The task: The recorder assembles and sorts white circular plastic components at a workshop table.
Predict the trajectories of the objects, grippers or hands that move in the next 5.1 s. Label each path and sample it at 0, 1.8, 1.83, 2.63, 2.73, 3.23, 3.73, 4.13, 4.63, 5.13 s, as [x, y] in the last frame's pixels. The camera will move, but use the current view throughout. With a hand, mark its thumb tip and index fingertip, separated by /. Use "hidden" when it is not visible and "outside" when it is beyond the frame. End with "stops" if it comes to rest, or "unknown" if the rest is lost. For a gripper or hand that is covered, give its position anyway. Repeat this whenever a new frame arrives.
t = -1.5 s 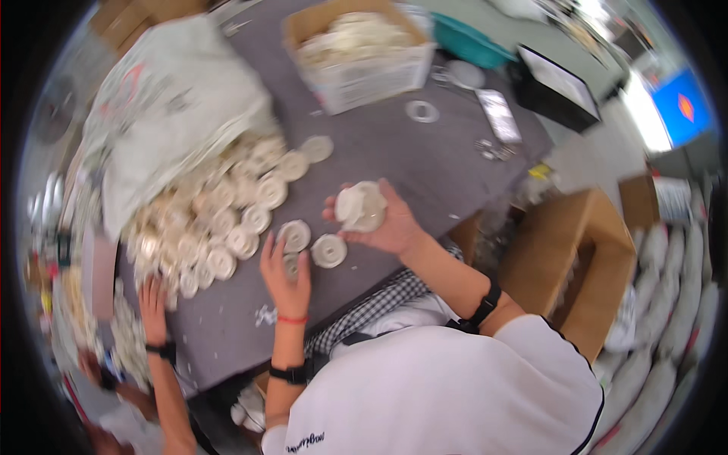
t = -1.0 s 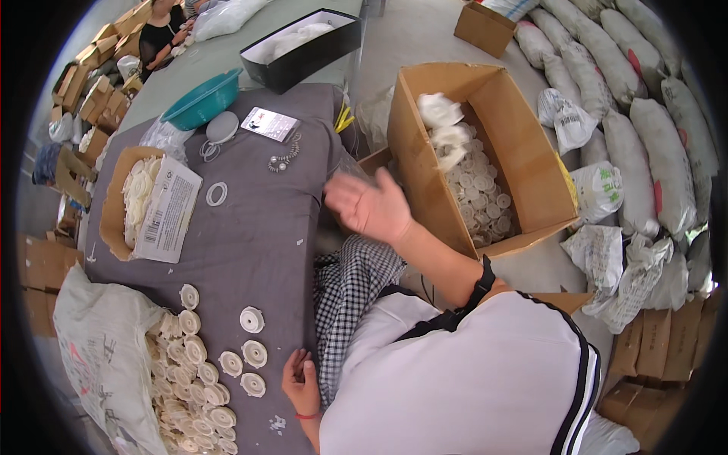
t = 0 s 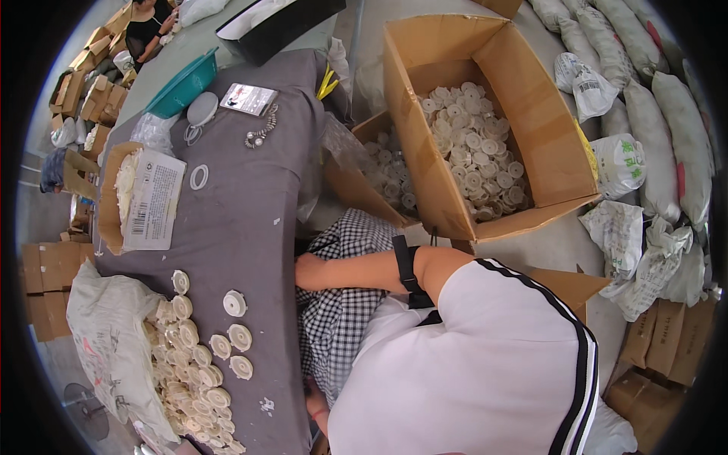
white plastic wheel: [241, 367] [241, 367] [241, 367] [241, 367] [241, 367] [241, 367] [234, 374] [232, 353] [250, 369] [239, 355]
grayish white plastic wheel: [180, 281] [180, 281] [180, 281] [180, 281] [180, 281] [180, 281] [180, 281] [202, 296] hidden hidden
cream plastic wheel: [182, 306] [182, 306] [182, 306] [182, 306] [182, 306] [182, 306] [182, 306] [182, 306] [205, 335] [224, 311]
left hand: [308, 377]/[297, 382] [264, 373]/[237, 372] [263, 375]/[235, 377] [269, 365]/[236, 370] [270, 365]/[236, 371] [265, 367]/[234, 375] [248, 372]/[218, 372] [243, 351]/[219, 346] [265, 365]/[234, 357] [251, 350]/[224, 349]
right hand: [302, 281]/[301, 278] [246, 274]/[236, 263] [243, 287]/[231, 273] [231, 303]/[209, 287] [242, 308]/[215, 300] [437, 1]/outside [269, 344]/[231, 345] [202, 299]/[186, 297] [211, 332]/[196, 331] [207, 347]/[185, 337]

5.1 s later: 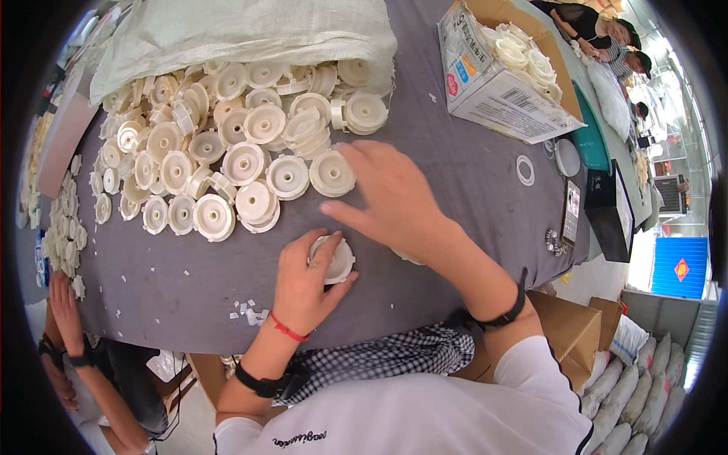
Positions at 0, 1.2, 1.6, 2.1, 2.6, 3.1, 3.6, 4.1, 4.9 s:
white plastic wheel: [332, 258] [347, 244] [369, 255] [349, 201] [374, 168] [305, 230] [184, 368] hidden hidden
cream plastic wheel: [409, 255] [409, 255] [409, 255] [451, 186] [402, 245] [395, 223] [227, 367] hidden hidden
left hand: [348, 277]/[339, 236] [357, 258]/[356, 209] [363, 269]/[387, 229] [355, 221]/[361, 168] [373, 192]/[380, 139] [280, 233]/[297, 195] [199, 392]/[172, 335] [198, 369]/[193, 364] [246, 182]/[228, 164]
right hand: [336, 204]/[343, 156] [594, 350]/[599, 356] [423, 273]/[440, 213] [424, 195]/[446, 153] [398, 262]/[400, 222] [392, 229]/[395, 188] [241, 396]/[209, 340] [289, 385]/[271, 360] [265, 150]/[273, 111]

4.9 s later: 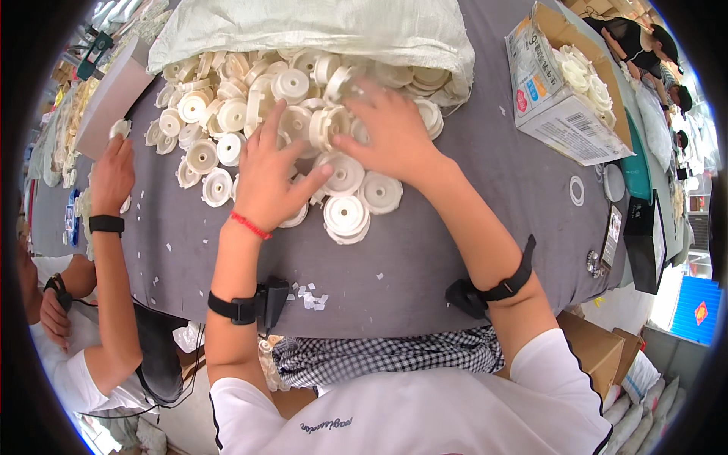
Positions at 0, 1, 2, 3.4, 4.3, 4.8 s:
grayish white plastic wheel: hidden [408, 185] [394, 215] [416, 188] [406, 188] [405, 185]
left hand: [325, 167]/[305, 146] [188, 143]/[194, 133] [270, 230]/[272, 214] [439, 208]/[408, 155] [403, 196]/[397, 154] [407, 188]/[397, 152]
right hand: [345, 138]/[354, 102] [400, 209]/[414, 158] [381, 236]/[380, 181] [402, 203]/[423, 159] [432, 170]/[416, 164] [433, 169]/[428, 160]

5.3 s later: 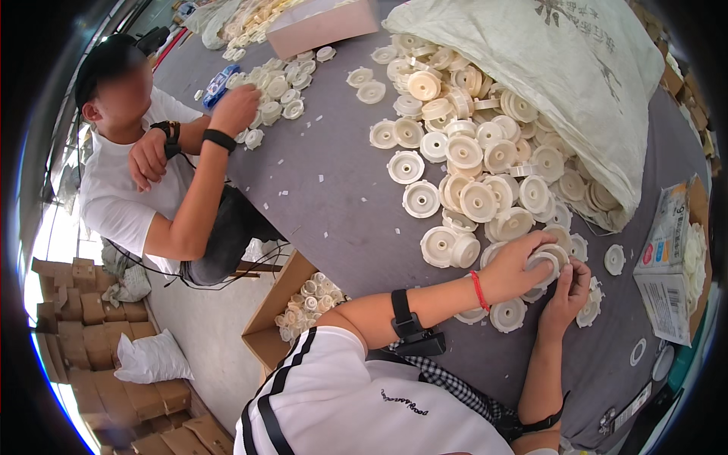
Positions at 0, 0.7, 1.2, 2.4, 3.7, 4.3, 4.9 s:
grayish white plastic wheel: [544, 267] [546, 279] [546, 280] [548, 284] [532, 270] [508, 263] [509, 359]
beige plastic wheel: hidden hidden hidden hidden [543, 252] [530, 255] [532, 339]
white plastic wheel: [588, 310] [588, 310] [588, 310] [588, 310] [588, 310] [588, 310] [592, 384]
left hand: [548, 267]/[553, 240] [553, 276]/[554, 241] [552, 276]/[557, 241] [548, 291]/[567, 264] [540, 252]/[542, 238] [517, 236]/[542, 249] [516, 358]/[536, 330]
right hand: [568, 268]/[567, 262] [577, 268]/[566, 267] [577, 264]/[567, 267] [579, 268]/[562, 257] [582, 274]/[587, 257] [583, 325]/[615, 321] [605, 388]/[605, 360]

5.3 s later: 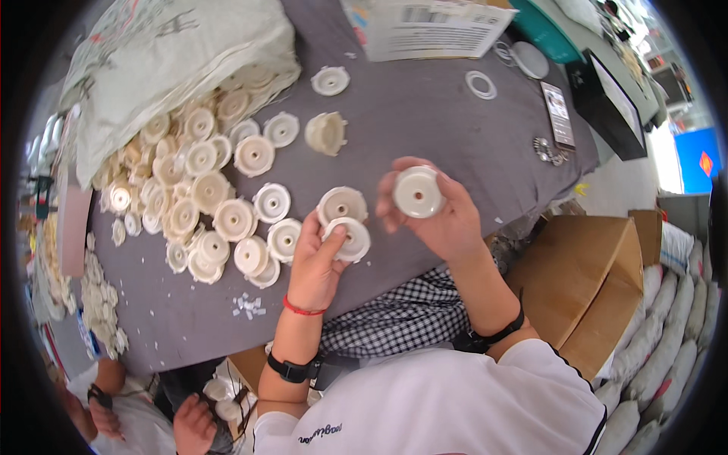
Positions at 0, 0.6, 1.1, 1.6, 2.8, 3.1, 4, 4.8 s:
beige plastic wheel: [342, 208] [339, 203] [335, 252] [280, 284] [297, 268] [306, 267] [345, 267] [339, 262]
white plastic wheel: [419, 191] [385, 208] [356, 222] [334, 238] hidden hidden hidden hidden
white plastic wheel: [287, 239] [287, 239] [287, 239] [287, 239] [345, 222] [364, 223] hidden hidden
left hand: [341, 228]/[336, 203] [308, 224]/[335, 199] [350, 278]/[311, 237] [297, 302]/[260, 263] [265, 257]/[298, 228] [267, 257]/[313, 228] [354, 251]/[366, 232] [339, 255]/[350, 237]
right hand: [441, 172]/[393, 162] [346, 252]/[330, 216] [364, 218]/[343, 196] [336, 218]/[323, 205] [362, 192]/[322, 189] [394, 184]/[346, 180] [635, 171]/[645, 163] [609, 175]/[618, 162]

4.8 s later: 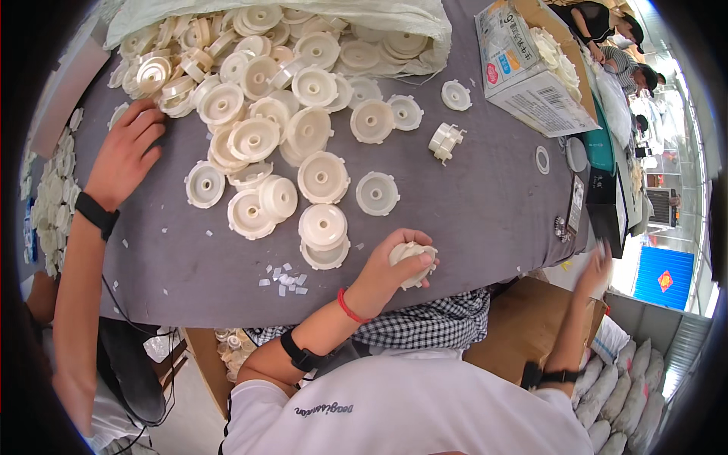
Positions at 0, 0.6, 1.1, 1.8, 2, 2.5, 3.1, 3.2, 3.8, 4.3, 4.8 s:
beige plastic wheel: [412, 263] [404, 263] [339, 249] [340, 175] [339, 176] [342, 173] [338, 175] [338, 175] [345, 183] [331, 174] [336, 151]
left hand: [423, 258]/[425, 243] [422, 267]/[420, 244] [353, 246]/[358, 210] [339, 145]/[355, 146] [341, 145]/[356, 147] [344, 143]/[358, 143] [341, 145]/[355, 146] [339, 145]/[355, 147] [351, 168]/[353, 151] [341, 181]/[329, 145] [306, 148]/[324, 118]
right hand: [593, 258]/[603, 252] [529, 215]/[540, 196] [361, 207]/[356, 171] [354, 176]/[349, 148] [351, 179]/[352, 153] [363, 173]/[356, 143] [357, 178]/[360, 152] [356, 179]/[359, 153] [358, 182]/[361, 161] [334, 182]/[339, 159] [371, 135]/[368, 123]

